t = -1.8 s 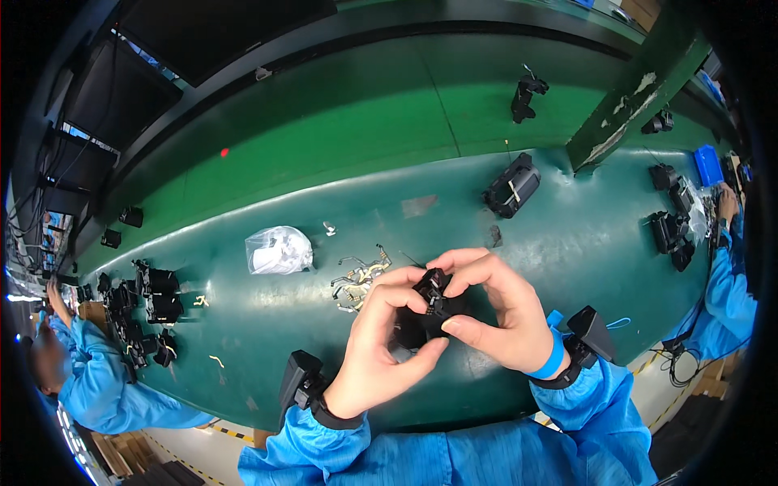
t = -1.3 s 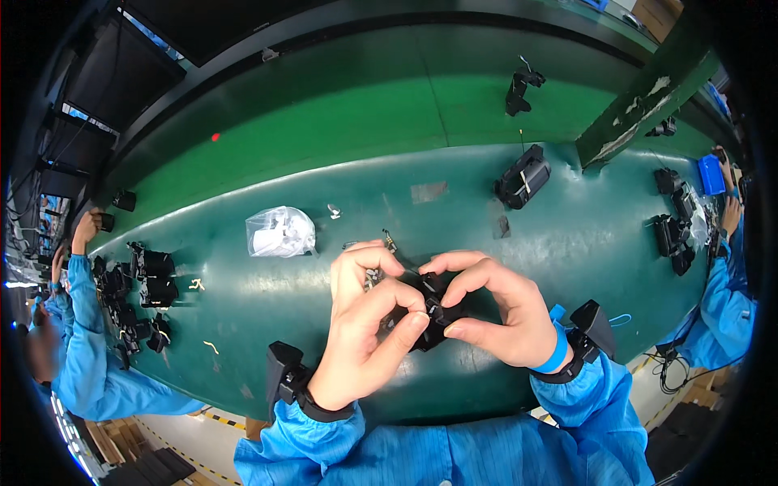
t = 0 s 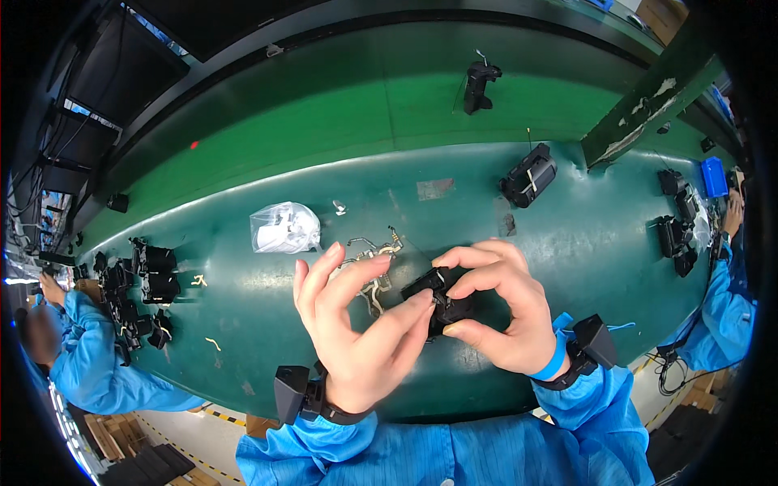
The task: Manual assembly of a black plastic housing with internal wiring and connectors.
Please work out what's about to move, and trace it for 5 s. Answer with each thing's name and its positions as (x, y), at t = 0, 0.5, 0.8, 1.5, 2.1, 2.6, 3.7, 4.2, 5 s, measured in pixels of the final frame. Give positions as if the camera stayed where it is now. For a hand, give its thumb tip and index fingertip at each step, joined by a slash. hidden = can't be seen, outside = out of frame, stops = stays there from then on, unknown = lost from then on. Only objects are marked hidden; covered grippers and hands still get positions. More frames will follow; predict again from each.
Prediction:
black plastic housing: (438, 301) (448, 313) (438, 232) (469, 98) (256, 139) stops
thin flex cable with connector: (439, 295) (446, 312) hidden hidden hidden hidden hidden hidden hidden
thin flex cable with connector: hidden hidden hidden hidden (394, 272) (418, 311) (449, 270) (448, 280) (443, 270)
left hand: (410, 308)/(417, 302) (428, 319)/(429, 306) (389, 284)/(381, 260) (396, 262)/(390, 253) (359, 264)/(354, 261) (404, 315)/(403, 302) (422, 292)/(420, 282) (397, 290)/(396, 284) (399, 304)/(400, 292)
right hand: (449, 330)/(456, 294) (451, 337)/(458, 299) (455, 248)/(473, 191) (461, 73)/(488, 32) (444, 271)/(434, 266) (434, 309)/(427, 300) (440, 286)/(438, 283) (433, 298)/(439, 289) (446, 284)/(432, 296)

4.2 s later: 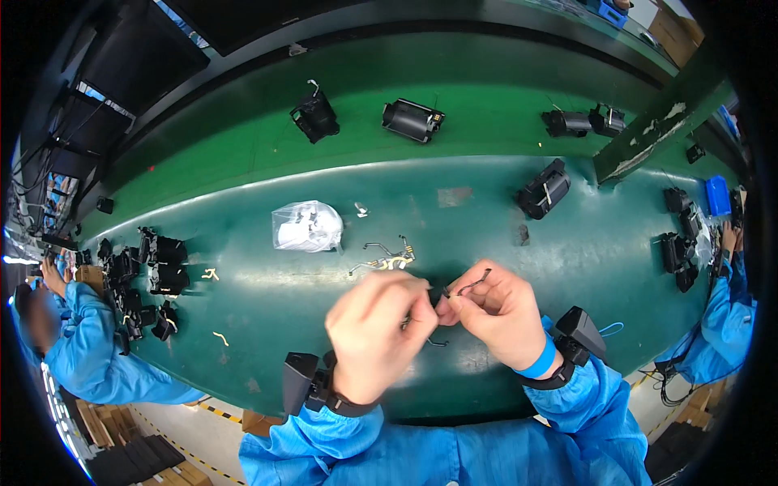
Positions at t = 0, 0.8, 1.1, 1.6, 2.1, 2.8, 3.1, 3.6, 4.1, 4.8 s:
black plastic housing: (565, 123) (565, 123) (565, 123) (516, 117) (464, 248) (470, 271) (491, 263) (494, 266) (501, 260) (485, 264)
thin flex cable with connector: (468, 286) (468, 274) (465, 289) (406, 256) (345, 220) (399, 280) (462, 265) (470, 249) (480, 236) (468, 237)
left hand: (418, 293)/(420, 287) (422, 306)/(428, 294) (440, 321)/(450, 318) (384, 270)/(385, 262) (410, 297)/(335, 231) (397, 356)/(410, 256) (401, 327)/(459, 269) (395, 312)/(463, 268) (400, 312)/(467, 259) (406, 319)/(445, 250)
right hand: (451, 303)/(458, 294) (470, 287)/(455, 299) (467, 311)/(455, 322) (529, 122)/(516, 105) (478, 233)/(489, 229) (454, 306)/(499, 237) (454, 301)/(515, 237) (451, 303)/(511, 237) (456, 298)/(523, 231) (458, 305)/(497, 230)

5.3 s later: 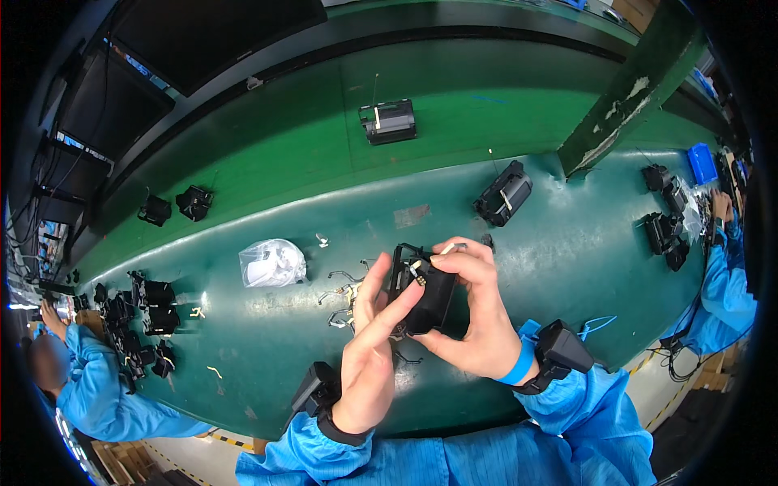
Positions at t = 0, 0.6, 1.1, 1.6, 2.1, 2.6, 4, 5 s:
black plastic housing: (425, 294) (403, 313) (418, 313) (430, 333) (419, 322) (410, 326) (408, 322) (403, 325)
thin flex cable with connector: (425, 264) (405, 294) (429, 297) (434, 296) (429, 299) (420, 303) (424, 316) (422, 313)
left hand: (377, 355)/(420, 285) (431, 339)/(384, 296) (431, 341)/(403, 298) (420, 363)/(422, 286) (433, 359)/(416, 307) (411, 325)/(410, 321) (400, 330)/(397, 319) (402, 332)/(403, 324)
right hand: (416, 331)/(435, 258) (427, 346)/(403, 292) (448, 305)/(444, 291) (469, 304)/(461, 288) (449, 333)/(451, 287) (437, 344)/(435, 312) (440, 342)/(437, 321) (436, 346)/(438, 308)

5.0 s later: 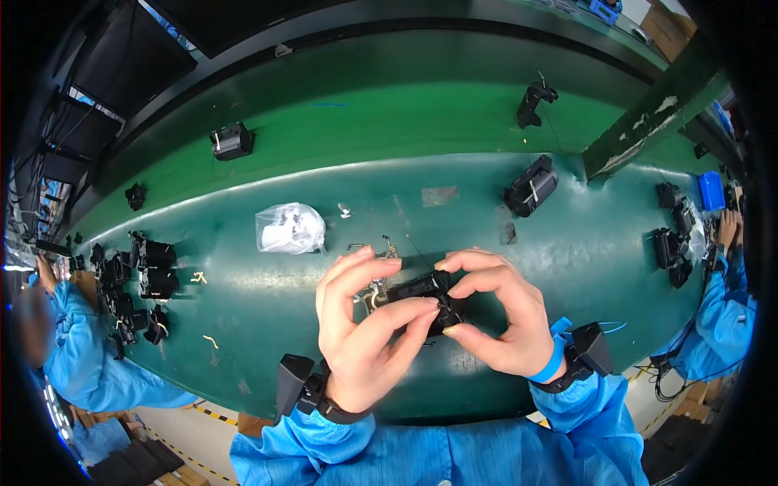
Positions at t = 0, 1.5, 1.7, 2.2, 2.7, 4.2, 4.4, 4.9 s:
black plastic housing: (425, 304) (383, 137) (386, 94) (208, 141) stops
thin flex cable with connector: hidden hidden hidden hidden (418, 274) (466, 275) (461, 283) (443, 296)
left hand: (416, 313)/(421, 304) (346, 263)/(340, 243) (382, 277)/(375, 269) (405, 319)/(397, 315) (414, 293)/(407, 272) (356, 277)/(355, 270) (432, 307)/(430, 300) (415, 313)/(418, 307)
right hand: (450, 330)/(458, 291) (403, 137)/(407, 97) (391, 89)/(390, 59) (458, 219)/(449, 197) (445, 299)/(441, 294) (451, 300)/(462, 291) (448, 302)/(458, 295) (439, 318)/(446, 309)

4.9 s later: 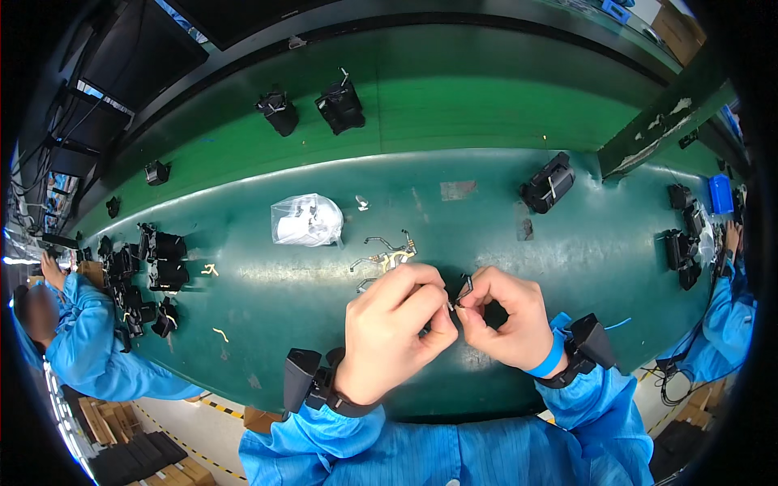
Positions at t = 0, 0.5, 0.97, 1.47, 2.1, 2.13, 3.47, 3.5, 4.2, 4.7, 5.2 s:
black plastic housing: (547, 183) (547, 183) (547, 183) (547, 183) (547, 183) (547, 183) (455, 287) (454, 285) (471, 260) (483, 268) (487, 266)
thin flex cable with connector: (463, 290) (464, 290) (485, 264) (476, 290) (458, 289) (461, 288) (373, 230) (372, 230) (447, 225) (478, 229) (481, 231)
left hand: (434, 307)/(438, 301) (436, 313)/(441, 305) (302, 244)/(297, 245) (427, 298)/(445, 280) (442, 330)/(464, 312) (443, 330)/(465, 312) (415, 282)/(361, 227) (412, 280)/(360, 228) (353, 335)/(404, 229) (409, 327)/(467, 251) (423, 345)/(463, 255)
right hand: (459, 312)/(465, 303) (459, 313)/(465, 305) (473, 293)/(483, 288) (485, 284)/(478, 297) (476, 304)/(468, 316) (475, 305)/(469, 316) (463, 326)/(481, 243) (459, 335)/(495, 235) (457, 307)/(509, 225) (456, 316)/(518, 236) (459, 315)/(523, 236)

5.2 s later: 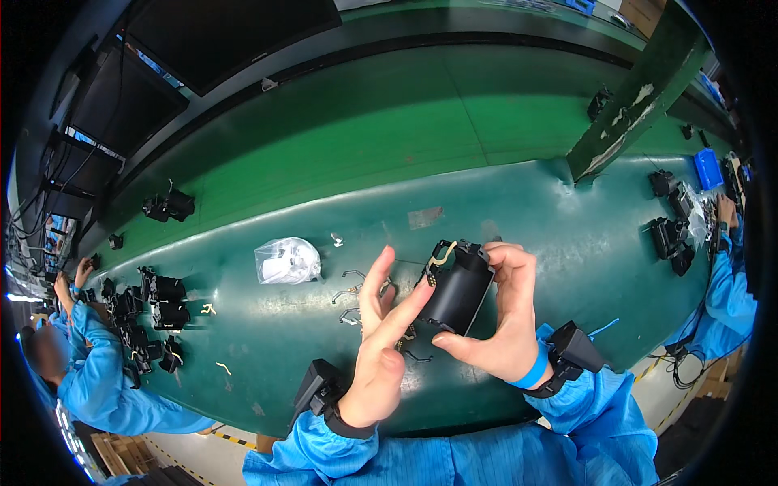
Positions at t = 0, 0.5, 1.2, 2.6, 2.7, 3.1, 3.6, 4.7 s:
black plastic housing: (457, 288) (444, 282) (446, 280) (447, 276) (446, 278) (435, 294) (431, 291) (423, 317)
thin flex cable with connector: (440, 259) (426, 267) (420, 263) (425, 255) (425, 257) (420, 260) (427, 262) (451, 311)
left hand: (389, 368)/(430, 281) (356, 346)/(420, 293) (362, 344)/(413, 282) (444, 370)/(416, 273) (441, 368)/(417, 274) (424, 346)/(412, 271) (414, 343)/(420, 278) (440, 336)/(422, 307)
right hand: (433, 336)/(487, 256) (430, 329)/(470, 247) (433, 325)/(473, 244) (440, 312)/(468, 247) (436, 317)/(465, 247) (430, 342)/(456, 254) (429, 336)/(451, 258) (464, 308)/(464, 305)

